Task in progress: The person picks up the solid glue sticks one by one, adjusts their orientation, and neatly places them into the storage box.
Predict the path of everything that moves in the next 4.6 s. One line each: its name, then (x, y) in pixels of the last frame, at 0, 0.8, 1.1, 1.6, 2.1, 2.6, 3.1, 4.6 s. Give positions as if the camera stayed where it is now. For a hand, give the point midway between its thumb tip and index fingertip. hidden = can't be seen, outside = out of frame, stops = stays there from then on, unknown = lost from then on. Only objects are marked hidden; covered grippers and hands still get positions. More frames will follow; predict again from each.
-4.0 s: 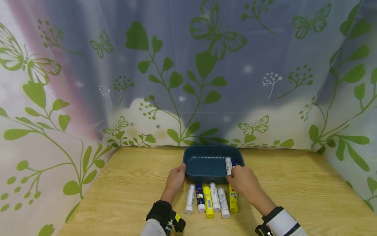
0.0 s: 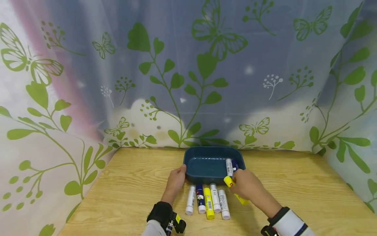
yellow glue stick: (236, 191) (236, 184) (235, 179) (233, 174) (229, 162) (228, 148) (225, 146) (225, 166)
right hand: (230, 185) (229, 179) (229, 176) (228, 170) (225, 158) (225, 145) (223, 142) (223, 160)

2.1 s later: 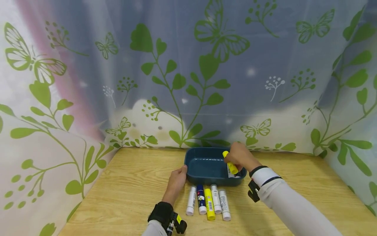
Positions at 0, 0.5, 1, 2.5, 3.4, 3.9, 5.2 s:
yellow glue stick: (230, 163) (229, 149) (226, 147) (225, 167) stops
right hand: (226, 159) (227, 146) (224, 143) (224, 161) stops

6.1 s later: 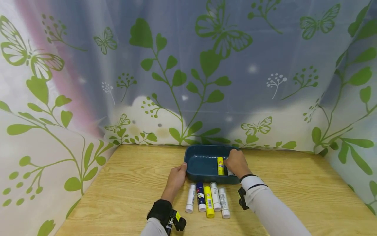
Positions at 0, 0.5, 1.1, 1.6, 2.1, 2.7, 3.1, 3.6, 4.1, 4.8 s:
white glue stick with gray print: (224, 203) (224, 203) (224, 203) (224, 203) (224, 203) (224, 203) (227, 202) (229, 201) stops
right hand: (225, 161) (224, 161) (221, 162) (220, 172) (223, 189) (224, 193) stops

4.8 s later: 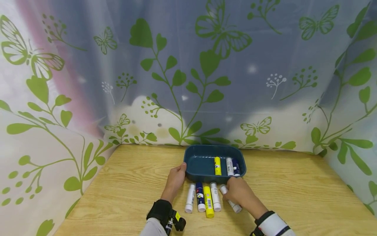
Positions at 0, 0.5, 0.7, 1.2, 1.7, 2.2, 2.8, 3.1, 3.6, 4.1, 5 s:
white glue stick with gray print: (231, 199) (230, 197) (228, 194) (224, 180) (226, 169) (225, 161) (226, 155) (225, 152) (225, 154) (225, 162) (224, 164)
right hand: (226, 194) (225, 191) (223, 188) (220, 176) (222, 166) (222, 159) (222, 151) (222, 148) (223, 149) (223, 157) (223, 160)

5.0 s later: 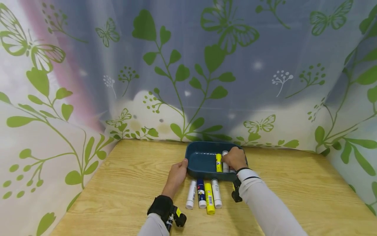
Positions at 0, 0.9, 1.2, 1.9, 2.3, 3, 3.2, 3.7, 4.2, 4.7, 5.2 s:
right hand: (224, 157) (225, 159) (221, 159) (222, 159) (227, 159) (227, 157) (228, 156) (230, 148) (242, 143) (250, 149) (245, 159)

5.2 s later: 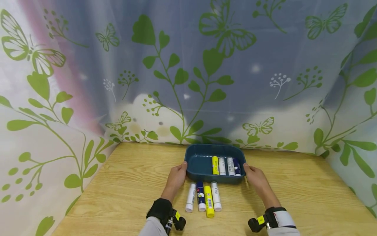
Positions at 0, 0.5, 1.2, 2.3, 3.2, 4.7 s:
left hand: (186, 161) (187, 161) (186, 161) (188, 163) (185, 164) (193, 192)

